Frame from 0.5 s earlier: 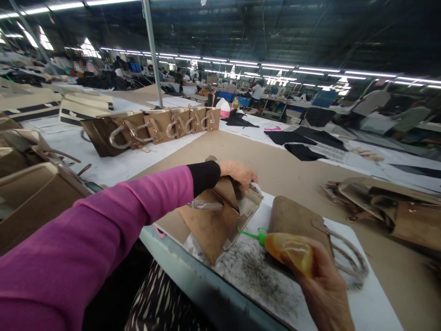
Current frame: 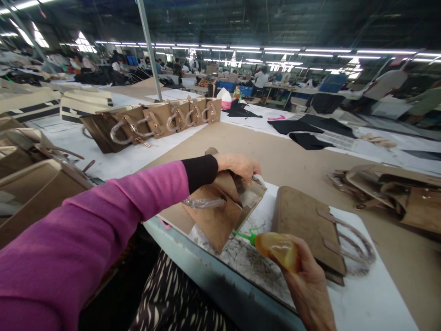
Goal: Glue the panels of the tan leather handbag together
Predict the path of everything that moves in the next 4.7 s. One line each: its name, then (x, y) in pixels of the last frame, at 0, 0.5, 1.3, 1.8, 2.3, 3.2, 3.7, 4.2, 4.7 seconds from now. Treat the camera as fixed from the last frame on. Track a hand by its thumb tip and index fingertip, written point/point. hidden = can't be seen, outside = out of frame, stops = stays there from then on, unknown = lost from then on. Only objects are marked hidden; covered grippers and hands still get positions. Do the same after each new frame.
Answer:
tan leather handbag: (220, 202) (211, 195) (206, 213) (204, 214) (200, 218) (196, 222) (198, 220) stops
glue squeeze bottle with green nozzle: (276, 249) (275, 240) (278, 225) (268, 226) (269, 231) (260, 256) (264, 268) (254, 276) (260, 274)
left hand: (245, 185)/(252, 187) (241, 175)/(242, 180) (225, 195)/(231, 197) (224, 196)/(230, 199) (218, 202)/(225, 205) (218, 203)/(225, 205) (222, 202)/(228, 203) stops
right hand: (275, 253)/(280, 240) (276, 241)/(282, 233) (276, 224)/(284, 220) (265, 227)/(272, 217) (267, 229)/(274, 225) (258, 253)/(265, 248) (261, 266)/(268, 255) (255, 274)/(261, 265) (261, 271)/(263, 261)

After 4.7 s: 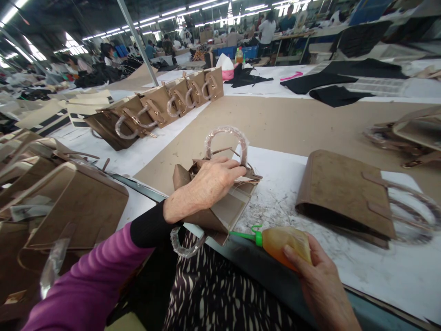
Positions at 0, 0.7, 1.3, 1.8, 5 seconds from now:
tan leather handbag: (212, 200) (216, 198) (218, 189) (221, 184) (256, 197)
glue squeeze bottle with green nozzle: (285, 246) (284, 243) (285, 207) (283, 196) outside
left hand: (235, 177)/(242, 178) (236, 173)/(243, 176) (242, 159)/(244, 163) (241, 153)/(244, 157) (239, 189)/(236, 197)
right hand: (286, 244)/(287, 234) (283, 241)/(291, 232) (289, 212)/(291, 199) (296, 204)/(289, 187) outside/(398, 168)

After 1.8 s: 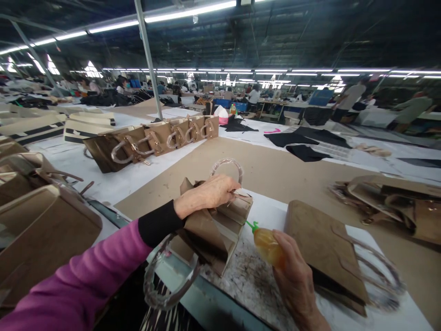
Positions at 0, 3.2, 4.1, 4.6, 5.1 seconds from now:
tan leather handbag: (210, 227) (244, 247) (233, 229) (235, 228) (245, 241)
glue squeeze bottle with green nozzle: (267, 246) (391, 255) (307, 206) (307, 206) (341, 218)
left hand: (232, 198)/(234, 201) (229, 237)/(226, 245) (244, 211)/(241, 202) (232, 207)/(236, 203) (235, 206)/(236, 205)
right hand: (279, 255)/(272, 236) (417, 256)/(350, 230) (319, 202)/(300, 196) (320, 204)/(302, 195) (365, 218)/(332, 203)

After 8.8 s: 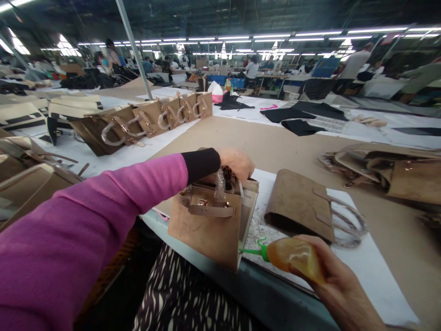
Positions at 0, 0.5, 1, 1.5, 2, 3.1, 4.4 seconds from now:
tan leather handbag: (210, 194) (209, 168) (198, 176) (195, 185) (191, 196) stops
glue squeeze bottle with green nozzle: (294, 257) (285, 215) (263, 207) (260, 211) (262, 218) (260, 237) (255, 240)
right hand: (295, 262)/(295, 245) (283, 216)/(291, 206) (260, 207)/(266, 200) (257, 210)/(263, 206) (259, 216)/(266, 212) (260, 233)/(264, 228) (253, 238)/(256, 229)

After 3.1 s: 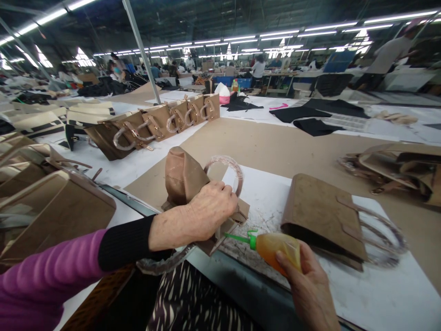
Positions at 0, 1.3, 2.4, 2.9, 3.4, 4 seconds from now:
glue squeeze bottle with green nozzle: (278, 251) (272, 255) (278, 264) (282, 264) (272, 269) (277, 267)
right hand: (278, 248)/(281, 240) (271, 253)/(273, 242) (280, 258)/(277, 246) (281, 259)/(277, 247) (276, 262)/(272, 252) (277, 260)/(278, 252)

